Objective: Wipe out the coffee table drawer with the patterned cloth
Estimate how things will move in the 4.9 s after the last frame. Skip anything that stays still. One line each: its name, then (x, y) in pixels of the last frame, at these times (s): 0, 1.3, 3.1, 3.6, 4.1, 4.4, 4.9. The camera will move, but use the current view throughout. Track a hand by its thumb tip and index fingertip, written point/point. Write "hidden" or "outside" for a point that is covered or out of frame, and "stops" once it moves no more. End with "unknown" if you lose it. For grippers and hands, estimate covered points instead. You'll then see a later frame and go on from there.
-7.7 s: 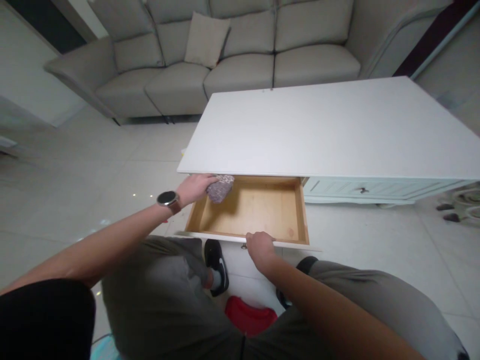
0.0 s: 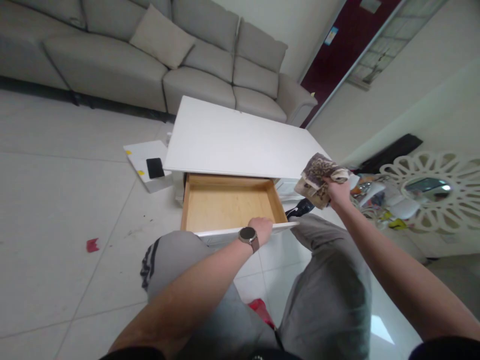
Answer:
patterned brown and cream cloth: (319, 180) (275, 216) (259, 219) (218, 223) (237, 221) (271, 218) (258, 211)
left hand: (266, 229)/(268, 231) (263, 229)/(263, 231) (274, 243)/(273, 245) (273, 242)/(274, 243) (274, 241)/(273, 245) (273, 242)/(273, 245) (273, 245)/(272, 250)
right hand: (314, 182)/(309, 178) (275, 216)/(275, 215) (264, 221)/(260, 221) (219, 228)/(211, 230) (239, 226)/(234, 226) (279, 219)/(277, 219) unknown

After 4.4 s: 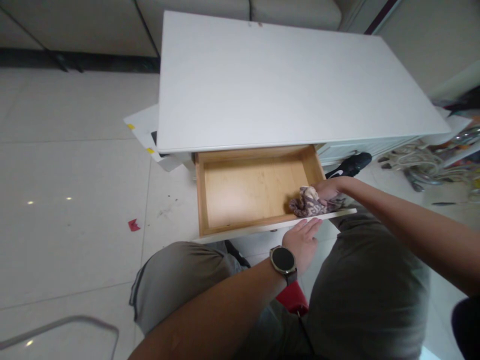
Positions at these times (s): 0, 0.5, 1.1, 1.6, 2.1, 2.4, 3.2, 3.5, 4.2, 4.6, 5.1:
patterned brown and cream cloth: (311, 203) (291, 191) (272, 180) (247, 177) (284, 176) (271, 184) (281, 182) (272, 186) (295, 169) (287, 171) (281, 171)
left hand: (315, 240)/(313, 238) (315, 244)/(313, 246) (305, 231)/(302, 231) (305, 231)/(302, 232) (305, 231)/(303, 233) (308, 231)/(314, 224) (264, 188)/(267, 183) (263, 181)/(261, 167) (289, 165)/(298, 157) (281, 167)/(275, 157) (278, 165)/(270, 162)

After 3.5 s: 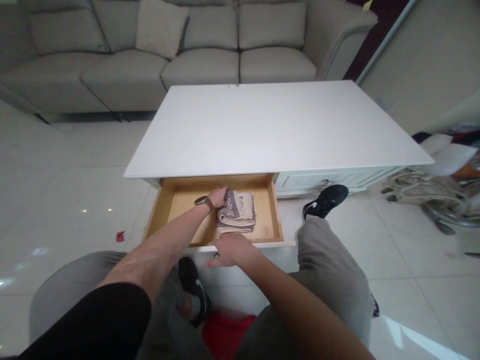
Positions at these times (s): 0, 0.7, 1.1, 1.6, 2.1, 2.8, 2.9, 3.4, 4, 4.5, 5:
patterned brown and cream cloth: (237, 211) (252, 196) (249, 198) (246, 197) (250, 192) (255, 184) (254, 183) (243, 182) (189, 185) (198, 184) (200, 185)
left hand: (226, 206)/(228, 193) (245, 192)/(256, 185) (242, 193)/(236, 184) (242, 191)/(235, 188) unknown
right hand: (203, 266)/(216, 249) (224, 247)/(219, 245) stops

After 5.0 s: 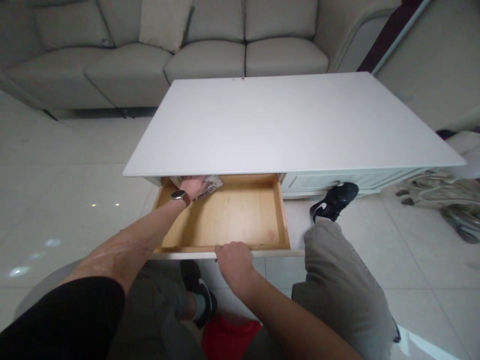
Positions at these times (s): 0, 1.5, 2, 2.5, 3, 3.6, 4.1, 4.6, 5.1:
patterned brown and cream cloth: (203, 185) (271, 195) (269, 205) (278, 193) (286, 229) (235, 202) (248, 195) (190, 200) (166, 197)
left hand: (208, 182)/(206, 177) (283, 184)/(277, 184) (275, 204)/(272, 201) (275, 196)/(280, 181) (279, 230)/(298, 233) (241, 214)/(245, 192) (252, 199)/(257, 188) (191, 198)/(198, 196) (179, 206)/(178, 208)

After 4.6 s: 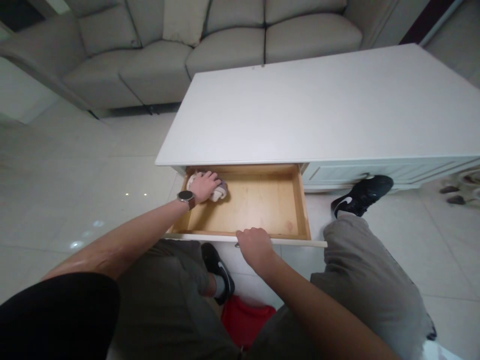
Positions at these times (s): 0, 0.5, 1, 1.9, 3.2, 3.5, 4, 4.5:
patterned brown and cream cloth: (211, 188) (190, 184) (196, 197) (191, 180) (222, 223) (242, 224) (269, 223) (280, 225)
left hand: (212, 186)/(218, 185) (201, 193)/(200, 195) (195, 200)/(192, 199) (189, 181)/(191, 175) (221, 230)/(224, 222) (241, 230)/(245, 220) (266, 232)/(268, 220) (281, 236)/(282, 220)
right hand: (243, 237)/(241, 239) (244, 237)/(241, 239) (244, 238)/(241, 239) (245, 238)/(242, 240) (243, 237)/(241, 240) (245, 238)/(243, 241) (237, 240)/(234, 235) (233, 240)/(226, 232)

